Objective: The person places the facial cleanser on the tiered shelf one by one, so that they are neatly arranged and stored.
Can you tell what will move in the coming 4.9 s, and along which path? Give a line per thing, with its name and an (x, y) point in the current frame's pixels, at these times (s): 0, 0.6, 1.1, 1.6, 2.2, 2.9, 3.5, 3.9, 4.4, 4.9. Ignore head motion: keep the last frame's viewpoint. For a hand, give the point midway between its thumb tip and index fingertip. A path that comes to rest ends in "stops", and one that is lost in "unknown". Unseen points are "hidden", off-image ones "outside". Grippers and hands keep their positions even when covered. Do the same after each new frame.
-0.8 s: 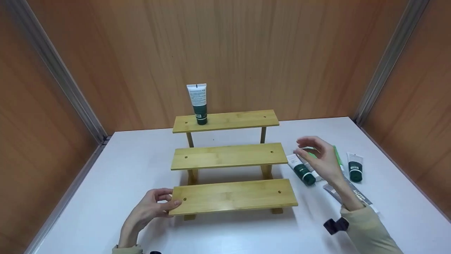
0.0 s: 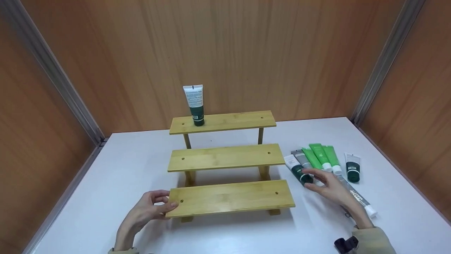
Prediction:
white and dark green cleanser tube: (298, 169) (298, 170) (298, 171) (297, 176) (299, 180) (300, 181) (300, 182) (300, 182) (300, 182) (302, 179)
right hand: (300, 178) (300, 181) (302, 183) (306, 186) (307, 185) (307, 181) (305, 185) (305, 185) (306, 185) (308, 183)

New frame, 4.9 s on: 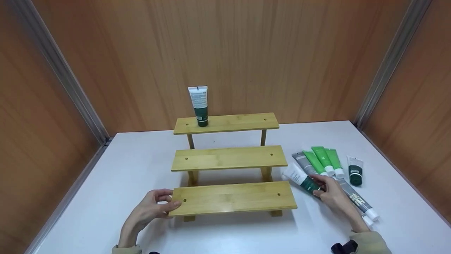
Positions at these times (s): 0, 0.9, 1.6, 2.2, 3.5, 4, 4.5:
white and dark green cleanser tube: (304, 181) (305, 175) (307, 164) (303, 153) (275, 122) (256, 114) (246, 109)
right hand: (310, 185) (310, 182) (310, 172) (305, 159) (270, 128) (252, 119) (241, 114)

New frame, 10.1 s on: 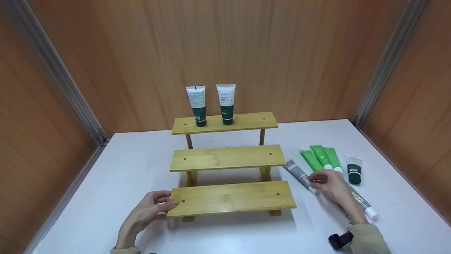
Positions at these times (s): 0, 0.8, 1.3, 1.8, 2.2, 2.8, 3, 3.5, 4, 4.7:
gray cleanser tube with white cap: (300, 176) (301, 176) (301, 175) (301, 175) (301, 175) (301, 175) (301, 173) (302, 164) (304, 161) (300, 151)
right hand: (306, 182) (306, 179) (305, 180) (304, 180) (304, 180) (305, 179) (305, 178) (306, 174) (305, 172) (297, 160)

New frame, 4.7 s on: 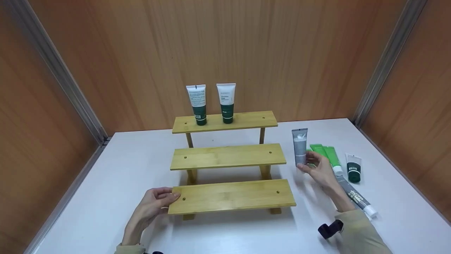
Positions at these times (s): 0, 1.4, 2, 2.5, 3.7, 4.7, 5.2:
gray cleanser tube with white cap: (300, 150) (280, 111) (268, 104) (259, 101) stops
right hand: (297, 159) (275, 120) (263, 112) (255, 110) (256, 112) (320, 177) (338, 194)

